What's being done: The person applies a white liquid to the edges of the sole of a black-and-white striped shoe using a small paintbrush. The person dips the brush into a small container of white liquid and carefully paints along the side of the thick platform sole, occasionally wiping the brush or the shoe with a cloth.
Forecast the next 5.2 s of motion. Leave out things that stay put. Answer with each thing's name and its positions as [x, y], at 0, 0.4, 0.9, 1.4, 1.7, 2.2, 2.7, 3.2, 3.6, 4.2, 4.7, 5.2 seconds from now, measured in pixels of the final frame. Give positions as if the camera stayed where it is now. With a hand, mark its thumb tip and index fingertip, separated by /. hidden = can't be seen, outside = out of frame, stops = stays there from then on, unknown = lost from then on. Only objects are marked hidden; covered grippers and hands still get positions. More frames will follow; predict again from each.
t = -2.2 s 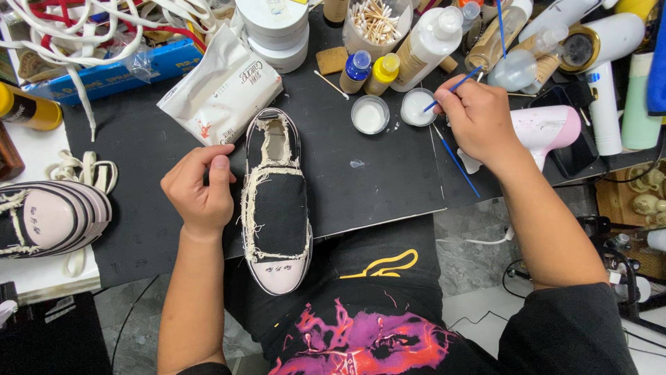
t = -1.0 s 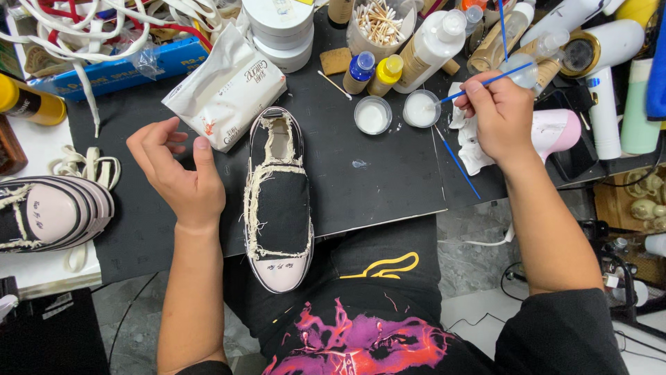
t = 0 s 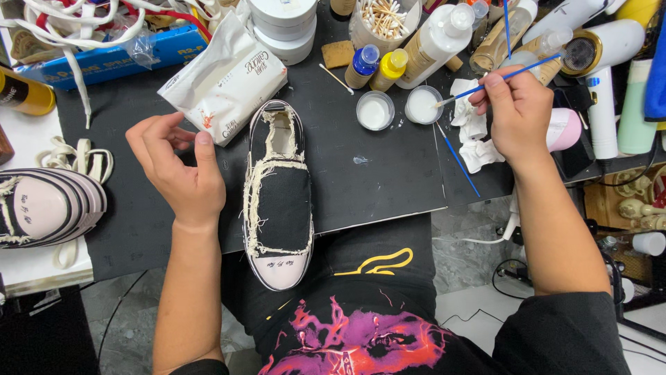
blue paintbrush with orange bristles: [497, 80] [503, 83] [493, 76] [478, 88] [480, 88] [499, 76] [479, 98] [481, 80] [473, 79] [485, 75] [463, 77] [464, 74]
left hand: [204, 132]/[183, 120] [205, 130]/[185, 119] [205, 128]/[185, 117] [208, 127]/[187, 116] [206, 128]/[187, 117] [208, 125]/[188, 113] [210, 126]/[189, 115] [210, 127]/[190, 115] [209, 124]/[190, 112] [209, 124]/[187, 107] [209, 117]/[185, 99] [209, 117]/[182, 98]
right hand: [491, 75]/[483, 80] [498, 77]/[490, 86] [483, 75]/[475, 85] [471, 87]/[462, 90] [473, 86]/[464, 90] [496, 68]/[483, 75] [480, 90]/[470, 98] [474, 78]/[467, 79] [466, 73]/[458, 79] [479, 70]/[469, 71] [455, 77]/[451, 80] [454, 75]/[451, 80]

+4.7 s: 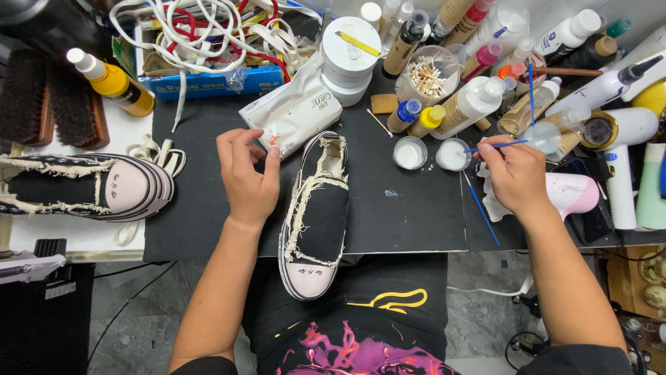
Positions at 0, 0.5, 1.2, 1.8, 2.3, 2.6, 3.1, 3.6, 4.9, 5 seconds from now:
blue paintbrush with orange bristles: [492, 147] [493, 145] [517, 144] [496, 147] [507, 140] [499, 143] [503, 143] [514, 149] [507, 153] [503, 155]
crumpled white tissue: [493, 204] [493, 204] [493, 204] [493, 204] [493, 204] [493, 204] [493, 204] [525, 215] [453, 214] [452, 214]
left hand: [275, 150]/[260, 134] [275, 150]/[259, 133] [276, 154]/[261, 138] [275, 156]/[262, 140] [276, 154]/[262, 139] [276, 154]/[262, 140] [263, 178]/[251, 169] [528, 265]/[537, 245] [450, 236]/[465, 212] [450, 239]/[463, 210]
right hand: [485, 146]/[481, 148] [484, 144]/[481, 148] [511, 141]/[505, 142] [488, 146]/[486, 148] [498, 131]/[495, 136] [491, 139]/[489, 142] [495, 141]/[491, 142] [505, 144]/[500, 149] [500, 150]/[496, 154] [494, 153]/[491, 156]

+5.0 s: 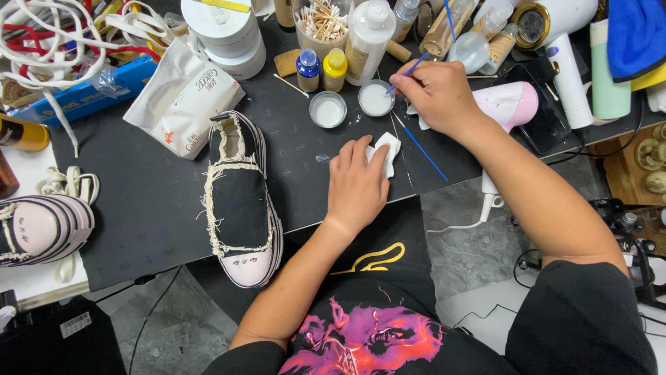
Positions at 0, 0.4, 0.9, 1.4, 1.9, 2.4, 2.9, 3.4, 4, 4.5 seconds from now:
blue paintbrush with orange bristles: [406, 74] [402, 68] [414, 54] [400, 56] [399, 59] [395, 65] [399, 60] [411, 54] [425, 57] [449, 103]
crumpled white tissue: [384, 153] [386, 147] [382, 146] [374, 139] [377, 139] [379, 140] [378, 141] [378, 143] stops
left hand: [383, 179]/[385, 146] [380, 172]/[390, 142] [380, 169]/[380, 140] [377, 163]/[369, 132] [386, 170]/[390, 139] [394, 183]/[394, 144] [394, 184]/[394, 143] [393, 186]/[396, 152] [393, 185]/[389, 148] [396, 190]/[392, 154]
right hand: [394, 75]/[396, 80] [391, 68]/[391, 73] [400, 38]/[398, 55] [385, 48]/[386, 56] [384, 56]/[387, 64] [382, 61]/[383, 65] [382, 54]/[383, 64] [398, 46]/[398, 60] [416, 44]/[408, 53] [442, 98]/[439, 98]

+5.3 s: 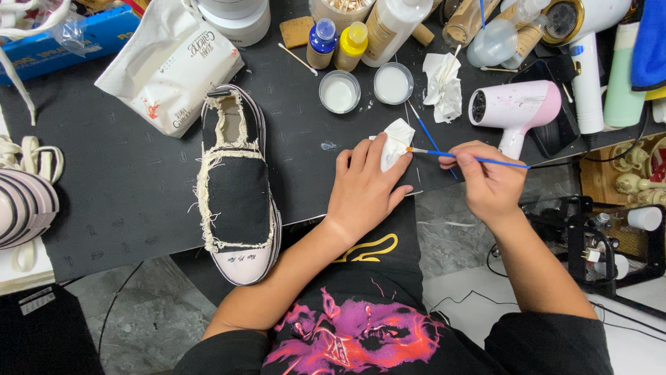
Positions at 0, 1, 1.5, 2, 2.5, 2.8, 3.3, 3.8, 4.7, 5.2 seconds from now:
blue paintbrush with orange bristles: [468, 157] [470, 135] [451, 149] [460, 152] [453, 128] [465, 129] [512, 123] [407, 162] [385, 179] [393, 183]
black frayed sneaker with striped platform sole: [239, 186] [239, 186] [239, 186] [239, 186] [239, 186] [239, 186] [239, 186] [239, 186] [227, 175] [235, 176]
crumpled white tissue: [394, 143] [394, 141] [394, 141] [393, 142] [392, 142] [392, 140] [389, 126] stops
left hand: [409, 191]/[407, 154] [407, 189]/[406, 152] [406, 189]/[405, 152] [406, 187]/[404, 151] [405, 188]/[403, 152] [405, 187]/[403, 149] [416, 183]/[413, 139] [264, 161]/[200, 86] [220, 156]/[205, 124] [251, 133]/[232, 129]
right hand: [462, 152]/[455, 153] [466, 129]/[461, 130] [448, 145]/[439, 145] [457, 146]/[449, 148] [452, 119]/[442, 127] [463, 121]/[455, 131] [529, 126]/[510, 125] [417, 167]/[408, 150] [389, 182]/[378, 168] [398, 189]/[388, 171]

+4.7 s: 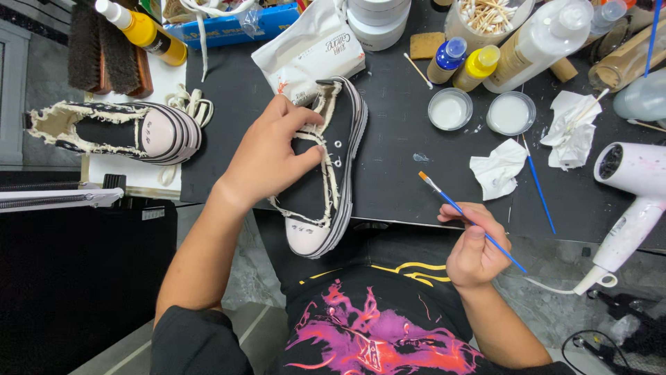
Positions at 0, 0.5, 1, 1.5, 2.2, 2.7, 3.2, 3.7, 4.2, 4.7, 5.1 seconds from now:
blue paintbrush with orange bristles: [472, 223] [480, 230] [463, 219] [433, 224] [505, 216] [403, 250] [389, 266] [515, 246] [557, 144] [541, 122] [541, 117]
black frayed sneaker with striped platform sole: [321, 172] [327, 175] [313, 165] [332, 216] [311, 235] [315, 214] [306, 220] [315, 173] [325, 158] [326, 149] [324, 151]
left hand: [321, 154]/[318, 124] [354, 141]/[339, 134] [267, 195]/[255, 187] [311, 243]/[307, 220] [246, 286]/[247, 264] [254, 282]/[258, 256] [276, 265]/[299, 255] [314, 239]/[316, 224] [323, 219]/[326, 204] [322, 213]/[326, 196] [320, 217]/[322, 192]
right hand: [476, 227]/[468, 209] [484, 238]/[478, 215] [407, 247]/[435, 229] [359, 274]/[411, 244] [537, 255]/[496, 186] [375, 302]/[404, 226] [344, 310]/[376, 248] [504, 243]/[490, 217] [529, 134]/[527, 132] [508, 108]/[507, 117] [506, 106]/[506, 113]

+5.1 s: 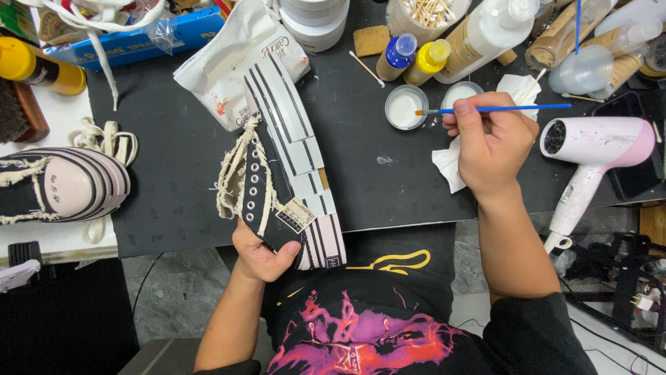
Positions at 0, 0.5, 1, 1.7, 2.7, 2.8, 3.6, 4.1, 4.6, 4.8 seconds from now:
blue paintbrush with orange bristles: [493, 108] [441, 95] [443, 87] [449, 91] [440, 76] [438, 77] [435, 76] [435, 80] [452, 79] [456, 78]
left hand: [295, 240]/[292, 213] [308, 238]/[307, 213] [305, 239]/[308, 212] [302, 231]/[308, 197] [301, 227]/[307, 195] [301, 227]/[307, 195] [301, 227]/[307, 197] [301, 228]/[308, 199] stops
right hand: [460, 100]/[460, 107] [417, 94]/[420, 98] [421, 86]/[424, 91] [426, 92]/[426, 92] [416, 81]/[423, 83] [415, 80]/[422, 84] [410, 82]/[417, 84] [412, 83]/[420, 86] [430, 78]/[434, 83] [434, 74]/[438, 83]

